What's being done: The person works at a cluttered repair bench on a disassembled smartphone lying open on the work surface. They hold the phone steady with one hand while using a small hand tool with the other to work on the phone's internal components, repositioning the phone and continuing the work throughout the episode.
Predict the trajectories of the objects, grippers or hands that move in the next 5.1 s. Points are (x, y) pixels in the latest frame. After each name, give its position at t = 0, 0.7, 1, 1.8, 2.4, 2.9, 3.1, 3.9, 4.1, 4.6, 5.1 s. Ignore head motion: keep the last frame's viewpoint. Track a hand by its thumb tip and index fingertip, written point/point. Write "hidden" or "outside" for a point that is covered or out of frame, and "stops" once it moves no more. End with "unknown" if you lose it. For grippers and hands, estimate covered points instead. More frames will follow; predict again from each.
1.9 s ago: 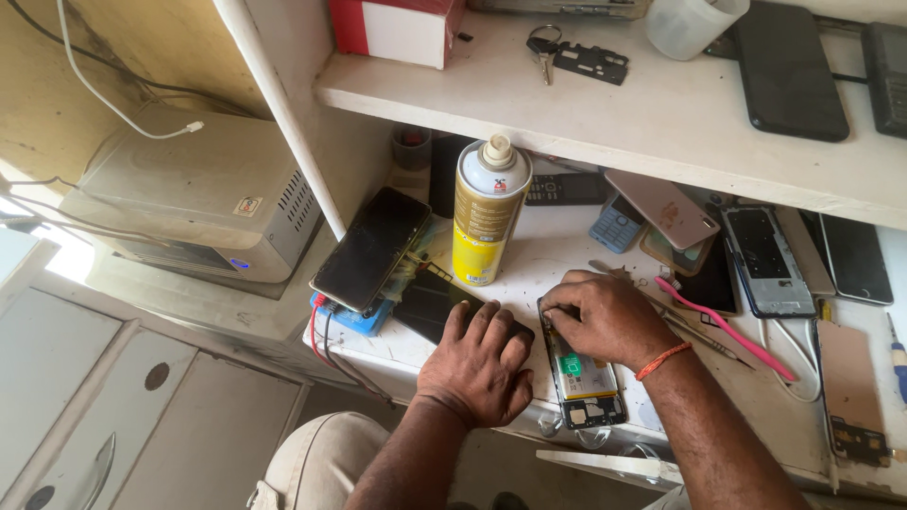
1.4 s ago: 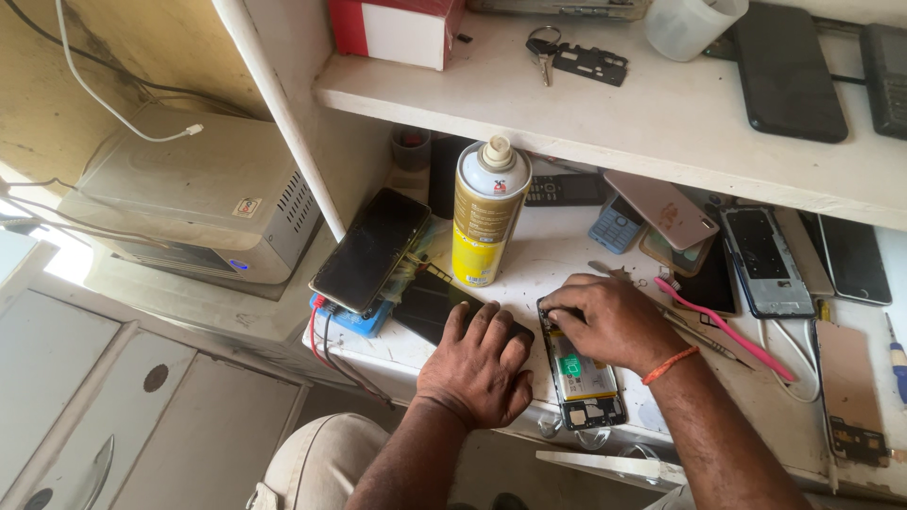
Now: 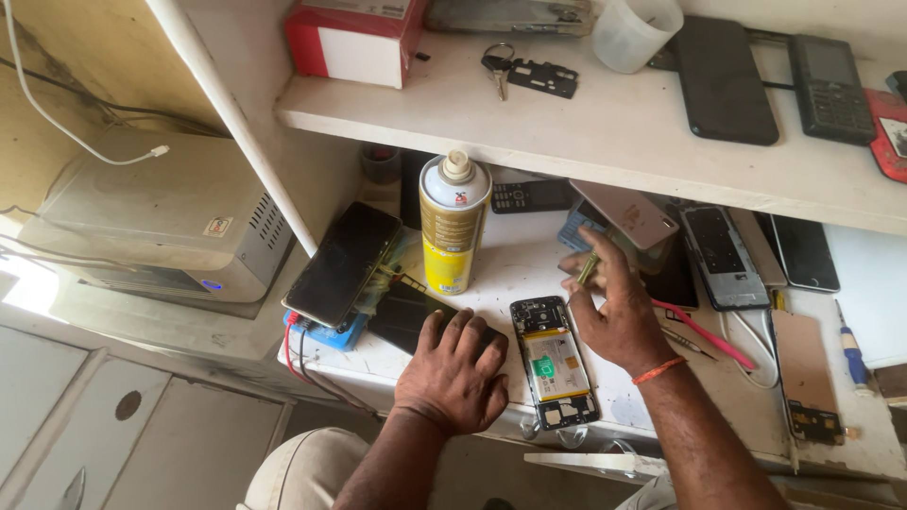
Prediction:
small yellow-green precision screwdriver: (584, 276) (554, 280) (554, 280) (550, 280) (534, 290) (535, 290) (536, 289) (529, 290) (537, 288) (520, 296) (553, 286)
right hand: (575, 287)/(586, 233) (537, 294)/(570, 235) (537, 294)/(567, 236) (532, 296)/(557, 238) (522, 300)/(519, 267) (518, 299)/(521, 264) (518, 301)/(533, 276) (520, 297)/(511, 276) (521, 297)/(525, 273) (533, 305)/(521, 288) (537, 285)/(550, 260)

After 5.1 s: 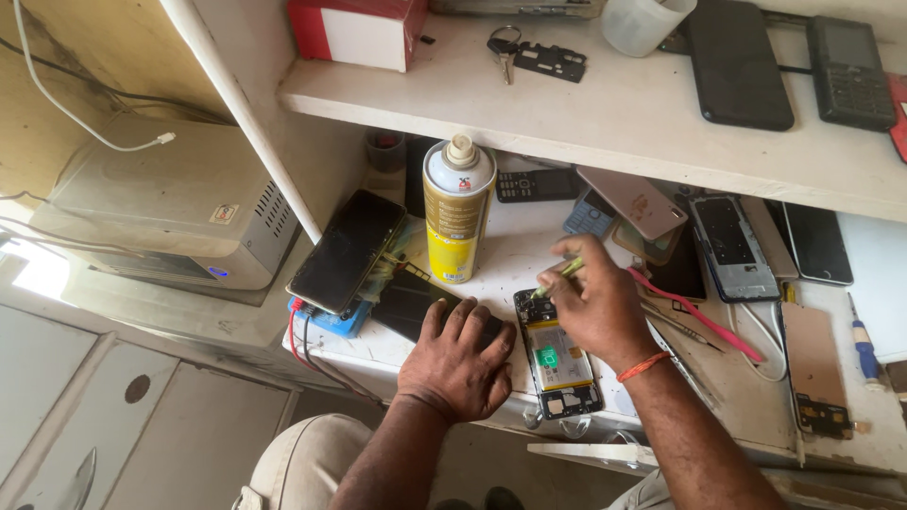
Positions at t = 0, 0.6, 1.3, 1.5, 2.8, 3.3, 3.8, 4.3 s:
small yellow-green precision screwdriver: (558, 276) (632, 259) (617, 308) (609, 303) (535, 285) (527, 278) (503, 273) (522, 275)
right hand: (542, 276)/(555, 251) (618, 263)/(611, 254) (616, 321)/(613, 315) (620, 320)/(619, 316) (527, 294)/(532, 286) (516, 286)/(524, 278) (512, 283)/(517, 280) (515, 284)/(515, 273)

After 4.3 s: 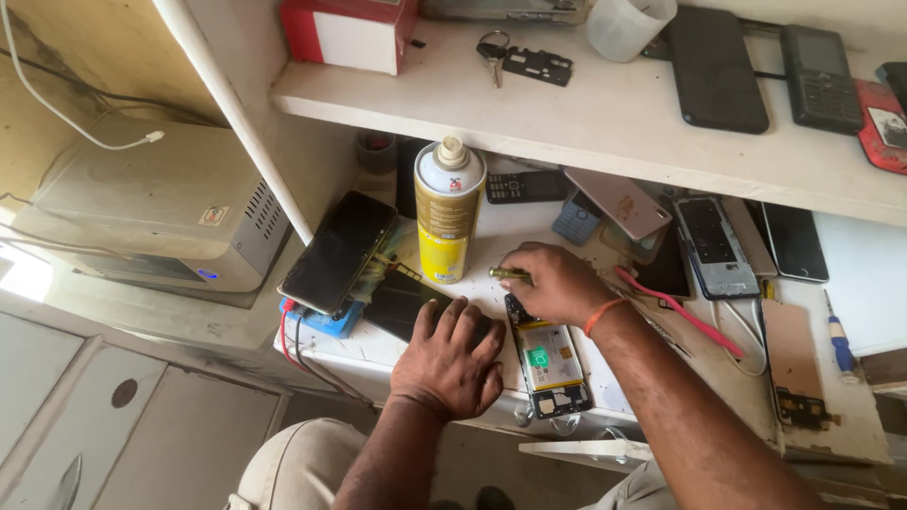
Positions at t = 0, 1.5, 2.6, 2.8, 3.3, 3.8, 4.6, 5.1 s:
small yellow-green precision screwdriver: (512, 275) (525, 272) (499, 288) (502, 278) (509, 281) (512, 266) (514, 284) (525, 280)
right hand: (506, 284)/(505, 274) (513, 288)/(519, 285) (507, 293)/(510, 287) (506, 285)/(506, 274) (510, 293)/(517, 287) (510, 274)/(523, 276) (522, 296)/(522, 285) (526, 292)/(518, 283)

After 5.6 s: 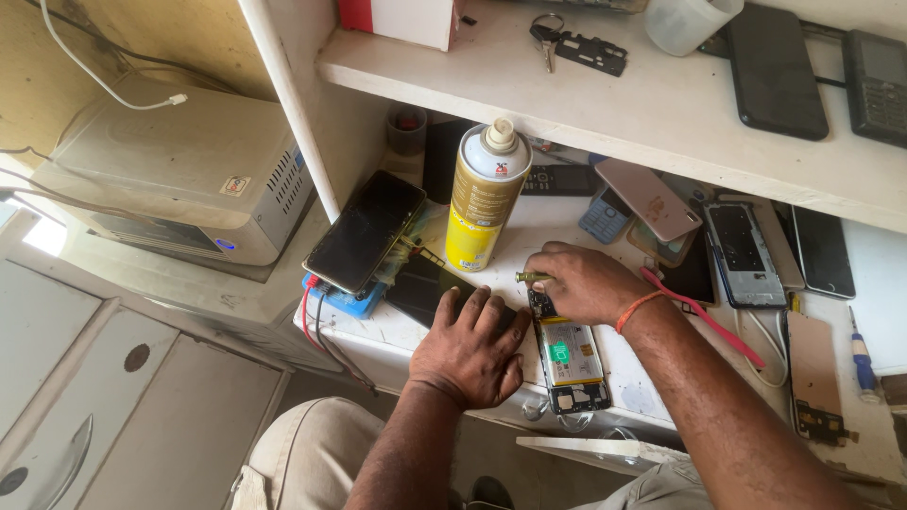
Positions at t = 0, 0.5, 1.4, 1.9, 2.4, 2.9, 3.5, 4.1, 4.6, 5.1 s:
small yellow-green precision screwdriver: (536, 276) (538, 270) (622, 249) (577, 261) (572, 263) (570, 265) (567, 264) (558, 264) (563, 262) (554, 265)
right hand: (551, 285)/(532, 277) (528, 281)/(535, 278) (625, 238)/(603, 242) (569, 265)/(610, 211) (560, 267)/(588, 219) (560, 268)/(586, 219) (554, 269)/(579, 220) (540, 270)/(561, 226) (546, 265)/(568, 221) (537, 271)/(549, 233)

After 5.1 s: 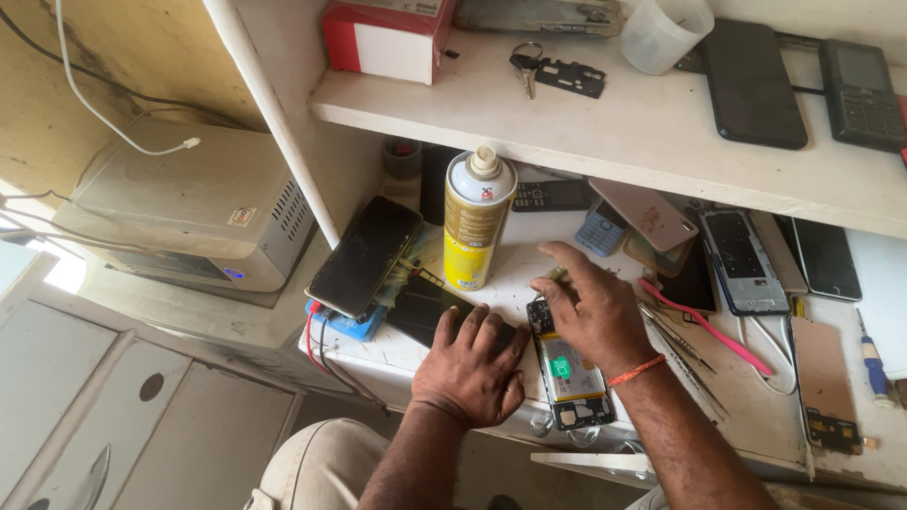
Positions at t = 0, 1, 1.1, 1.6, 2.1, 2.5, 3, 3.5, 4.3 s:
small yellow-green precision screwdriver: (553, 279) (552, 278) (554, 275) (554, 276) (552, 278) (555, 279) (548, 278) (550, 280) (652, 249)
right hand: (537, 286)/(547, 248) (537, 274)/(547, 244) (542, 280)/(547, 232) (533, 277)/(548, 240) (545, 276)/(542, 243) (541, 277)/(550, 241) (537, 286)/(539, 247) (535, 284)/(550, 250) (632, 241)/(691, 198)

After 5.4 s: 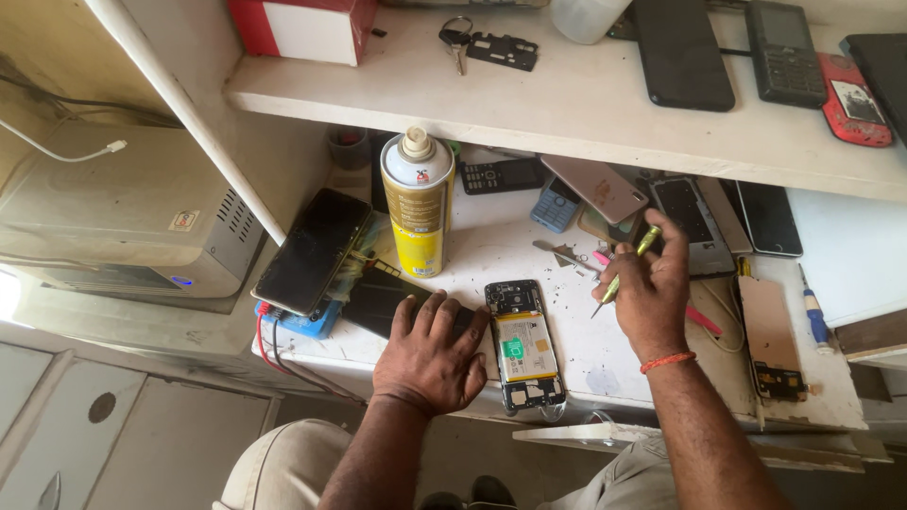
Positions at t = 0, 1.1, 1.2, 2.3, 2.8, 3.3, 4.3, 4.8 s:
opened smartphone with exposed battery: (524, 344) (524, 344) (524, 344) (524, 345) (512, 294) stops
small yellow-green precision screwdriver: (626, 269) (603, 301) (597, 302) hidden (614, 291) (566, 291) (565, 296) (563, 300)
right hand: (624, 252)/(642, 216) (582, 306)/(585, 298) (578, 308)/(581, 300) (550, 410)/(553, 356) (595, 275)/(578, 254) (572, 277)/(572, 263) (563, 299)/(562, 264) (564, 302)/(560, 267)

